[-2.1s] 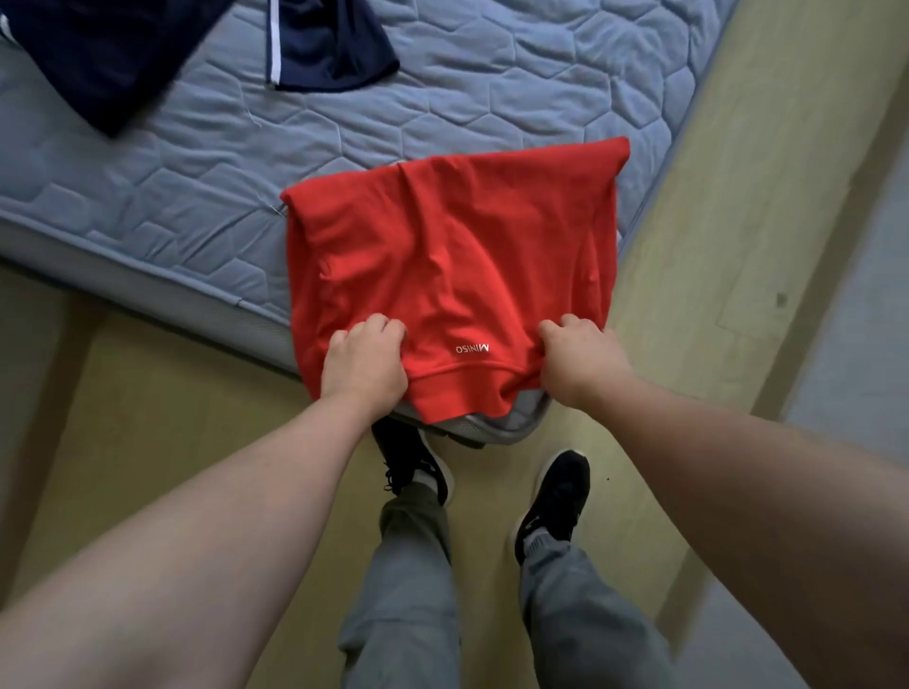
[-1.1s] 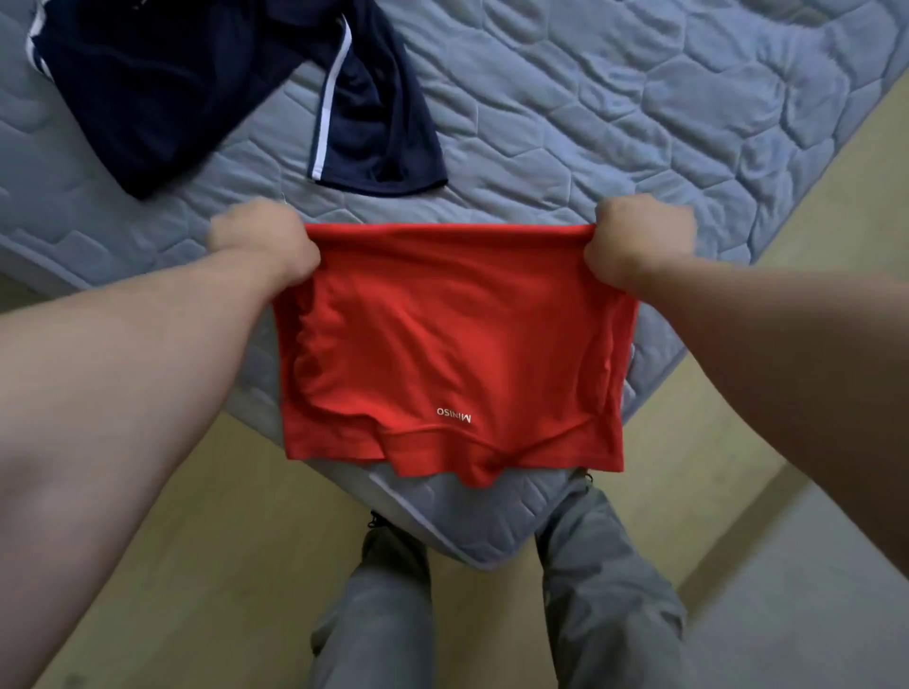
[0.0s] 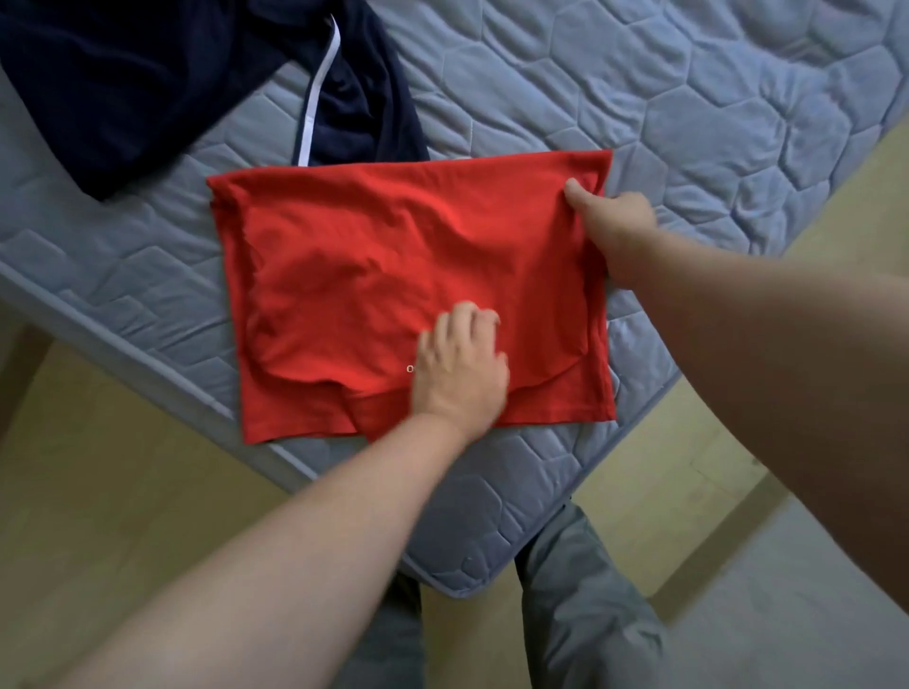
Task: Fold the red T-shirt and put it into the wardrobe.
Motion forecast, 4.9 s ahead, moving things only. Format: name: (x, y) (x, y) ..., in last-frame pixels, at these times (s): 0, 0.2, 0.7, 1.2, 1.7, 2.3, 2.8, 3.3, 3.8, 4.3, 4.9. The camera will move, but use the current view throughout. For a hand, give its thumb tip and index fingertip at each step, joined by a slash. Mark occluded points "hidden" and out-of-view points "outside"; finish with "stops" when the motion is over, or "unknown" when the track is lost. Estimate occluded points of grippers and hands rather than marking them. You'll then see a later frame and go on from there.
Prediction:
red T-shirt: (415, 291) (415, 294) (416, 294) (378, 309) (309, 334) (323, 310) (318, 308) (323, 301) (320, 236) (302, 249) hidden
left hand: (504, 359)/(492, 322) (619, 394)/(537, 345) (563, 360)/(539, 330) (506, 379)/(523, 358) (281, 385)/(280, 373) (284, 392)/(259, 381) (230, 333)/(264, 301) (271, 366)/(295, 321) (249, 222)/(237, 258) (228, 236)/(242, 253) unknown
right hand: (562, 180)/(580, 215) (558, 197)/(577, 214) (581, 201)/(603, 192) (498, 178)/(516, 171) (203, 213)/(227, 204) (301, 333)/(289, 278) (419, 341)/(380, 311) (390, 368)/(359, 314) (375, 214)/(401, 260) (340, 195)/(363, 234) unknown

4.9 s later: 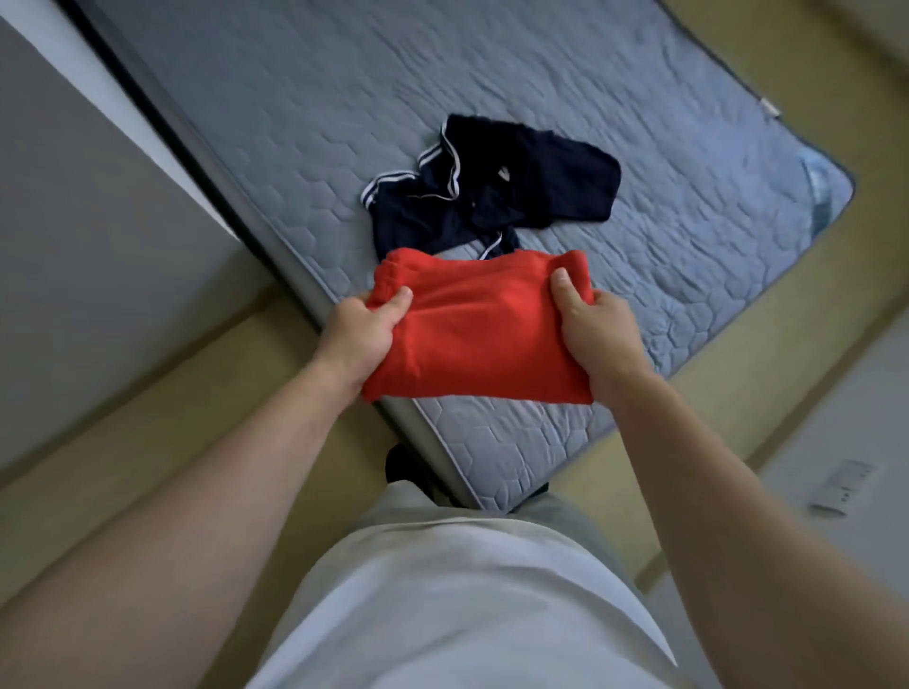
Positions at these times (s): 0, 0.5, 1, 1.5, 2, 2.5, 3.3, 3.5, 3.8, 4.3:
red T-shirt: (480, 327) (298, 460) hidden hidden hidden hidden hidden hidden hidden hidden
left hand: (408, 289)/(411, 309) (35, 471)/(96, 482) unknown
right hand: (557, 268)/(551, 315) (378, 172)/(418, 275) unknown

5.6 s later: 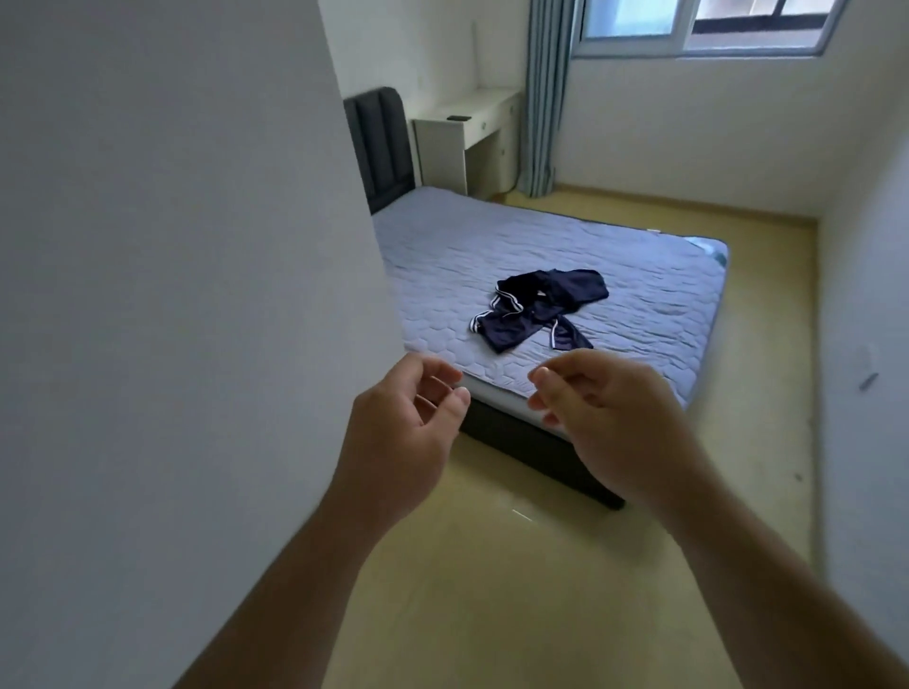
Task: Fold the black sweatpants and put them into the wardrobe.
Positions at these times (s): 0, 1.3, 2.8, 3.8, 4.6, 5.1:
black sweatpants with white stripes: (558, 288) (558, 288) (537, 307) (532, 303) (577, 267) (589, 290)
left hand: (461, 389)/(457, 384) (469, 272)/(469, 272) (506, 219)/(510, 222) (521, 185)/(520, 202) (520, 160)/(525, 155) (564, 125)/(573, 110)
right hand: (537, 371)/(532, 384) (489, 305)/(489, 312) (494, 204)/(496, 210) (506, 204)/(501, 190) (550, 164)/(553, 139) (555, 149)/(563, 131)

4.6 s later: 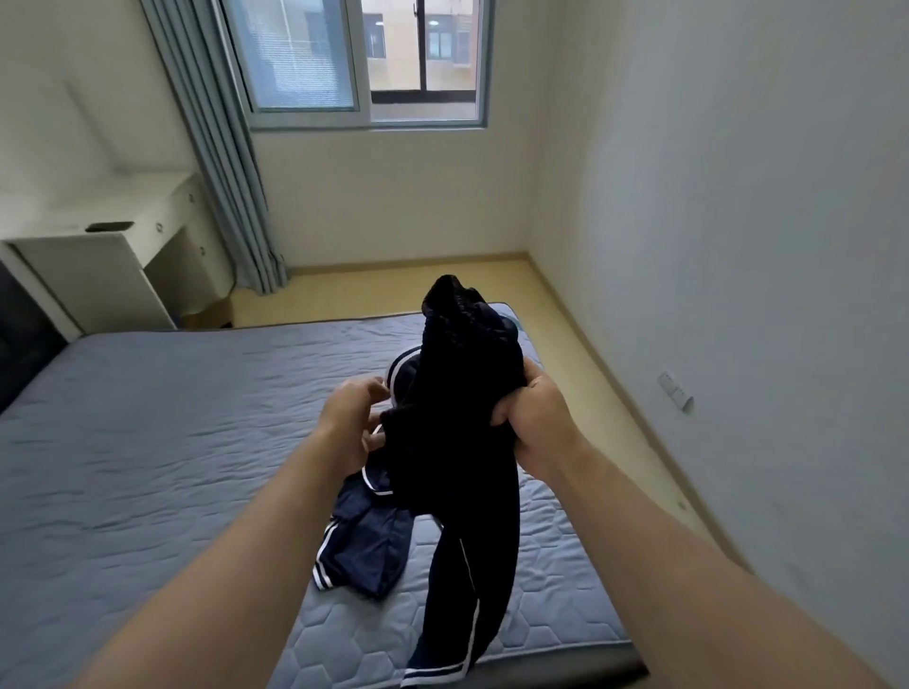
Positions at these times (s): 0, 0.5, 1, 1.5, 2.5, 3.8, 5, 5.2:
black sweatpants with white stripes: (457, 440) (497, 473) (478, 459) (541, 452) (505, 393) (531, 391) (607, 330) (592, 321)
left hand: (387, 397)/(399, 391) (498, 346)/(492, 308) (507, 332)/(507, 288) (464, 377)/(456, 362) (491, 227)/(514, 194) (554, 209)/(560, 177) (654, 169)/(675, 158) (636, 186)/(647, 177)
right hand: (495, 423)/(477, 371) (504, 401)/(498, 357) (548, 310)/(556, 304) (658, 264)/(660, 253) (582, 299)/(608, 302) (617, 254)/(640, 200) (676, 347)/(667, 339) (664, 346)/(656, 341)

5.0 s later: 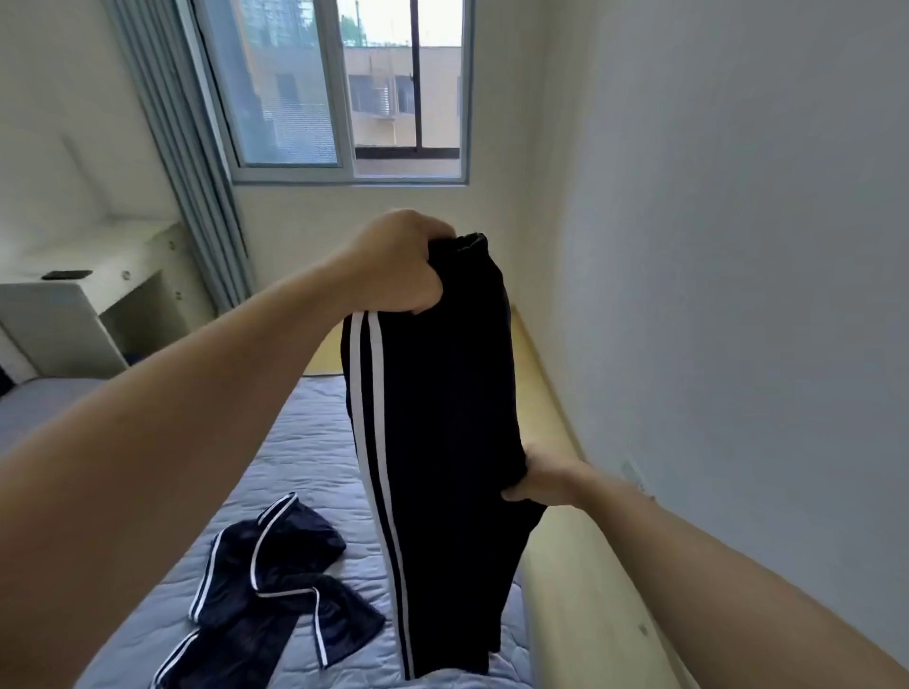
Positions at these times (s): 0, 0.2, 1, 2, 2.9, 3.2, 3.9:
black sweatpants with white stripes: (438, 462) (423, 449) (427, 416) (430, 362) (444, 510) (447, 593) (446, 526)
left hand: (411, 292)/(443, 277) (385, 314)/(414, 298) (392, 277)/(400, 278) (416, 403)/(423, 383) (421, 641)/(421, 603) outside (436, 505)/(429, 498)
right hand: (508, 500)/(508, 482) (495, 496)/(498, 482) (470, 412)/(475, 415) (445, 404)/(430, 375) (464, 606)/(467, 584) outside (453, 499)/(452, 494)

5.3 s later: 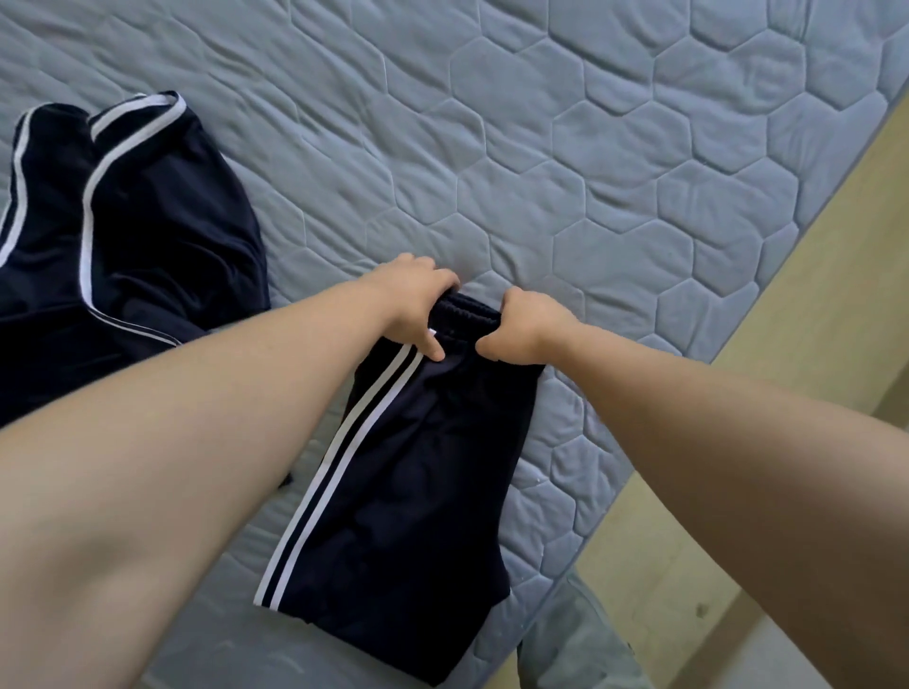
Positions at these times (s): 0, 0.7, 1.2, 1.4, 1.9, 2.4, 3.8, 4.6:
black sweatpants with white stripes: (419, 490) (439, 424) (390, 517) (363, 542) (380, 517) (387, 517) hidden hidden
left hand: (442, 358)/(449, 291) (496, 432)/(413, 346) (318, 370)/(356, 398) (235, 457)/(313, 472) (326, 552)/(300, 554) (353, 529)/(364, 538) unknown
right hand: (485, 348)/(506, 326) (474, 285)/(503, 271) (367, 449)/(392, 401) (326, 577)/(329, 491) (381, 638)/(345, 558) (370, 479)/(356, 428) unknown

